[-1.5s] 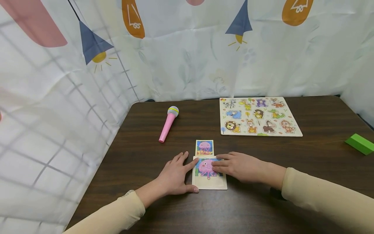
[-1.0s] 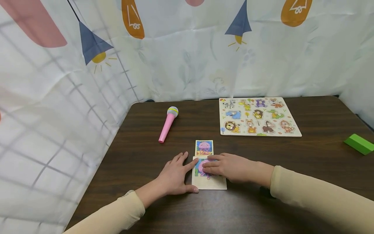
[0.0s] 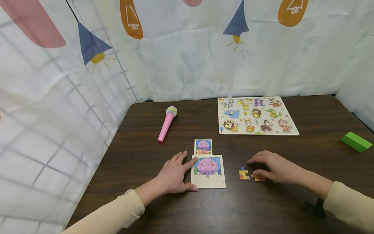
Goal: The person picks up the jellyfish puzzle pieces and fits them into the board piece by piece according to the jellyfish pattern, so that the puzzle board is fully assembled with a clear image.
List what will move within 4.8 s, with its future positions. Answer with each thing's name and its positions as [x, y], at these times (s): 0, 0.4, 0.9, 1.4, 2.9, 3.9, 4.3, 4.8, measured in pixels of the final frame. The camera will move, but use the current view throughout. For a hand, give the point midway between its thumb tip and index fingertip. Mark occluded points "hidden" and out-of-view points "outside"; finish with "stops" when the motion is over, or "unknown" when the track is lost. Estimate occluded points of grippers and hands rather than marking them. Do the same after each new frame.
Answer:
yellow corner jigsaw piece: [244, 174] [243, 174] [241, 172] [221, 170] [197, 180] stops
right hand: [247, 171] [238, 177] [237, 174] [218, 172] [195, 179] [196, 180] [201, 173] [240, 161]

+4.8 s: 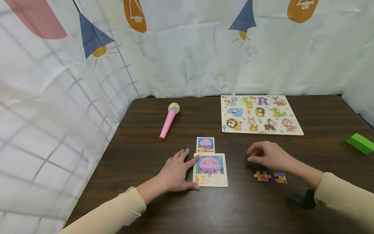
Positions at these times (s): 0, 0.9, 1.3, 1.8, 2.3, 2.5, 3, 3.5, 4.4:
pink and orange edge jigsaw piece: [263, 176] [262, 176] [259, 175] [239, 172] [216, 176] [211, 178] stops
right hand: [243, 160] [259, 179] [258, 175] [236, 170] [213, 175] [207, 177] [207, 180] [208, 179] [205, 176]

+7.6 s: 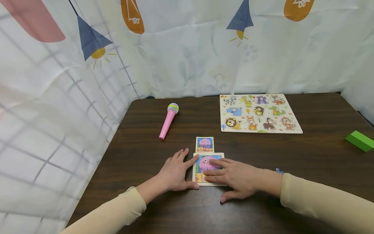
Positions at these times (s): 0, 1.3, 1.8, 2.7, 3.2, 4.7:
blue and yellow corner jigsaw piece: [279, 172] [279, 172] [279, 174] [274, 170] [254, 164] [219, 177]
right hand: [206, 192] [275, 173] [273, 177] [270, 171] [251, 168] [216, 179]

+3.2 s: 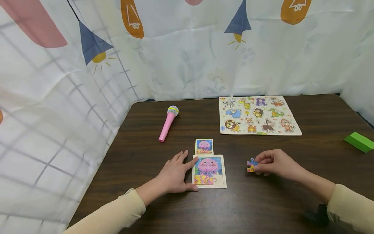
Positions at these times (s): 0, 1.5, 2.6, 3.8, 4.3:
blue and yellow corner jigsaw piece: [252, 166] [218, 179] stops
right hand: [250, 169] [215, 181] [215, 178] [209, 179] [209, 181]

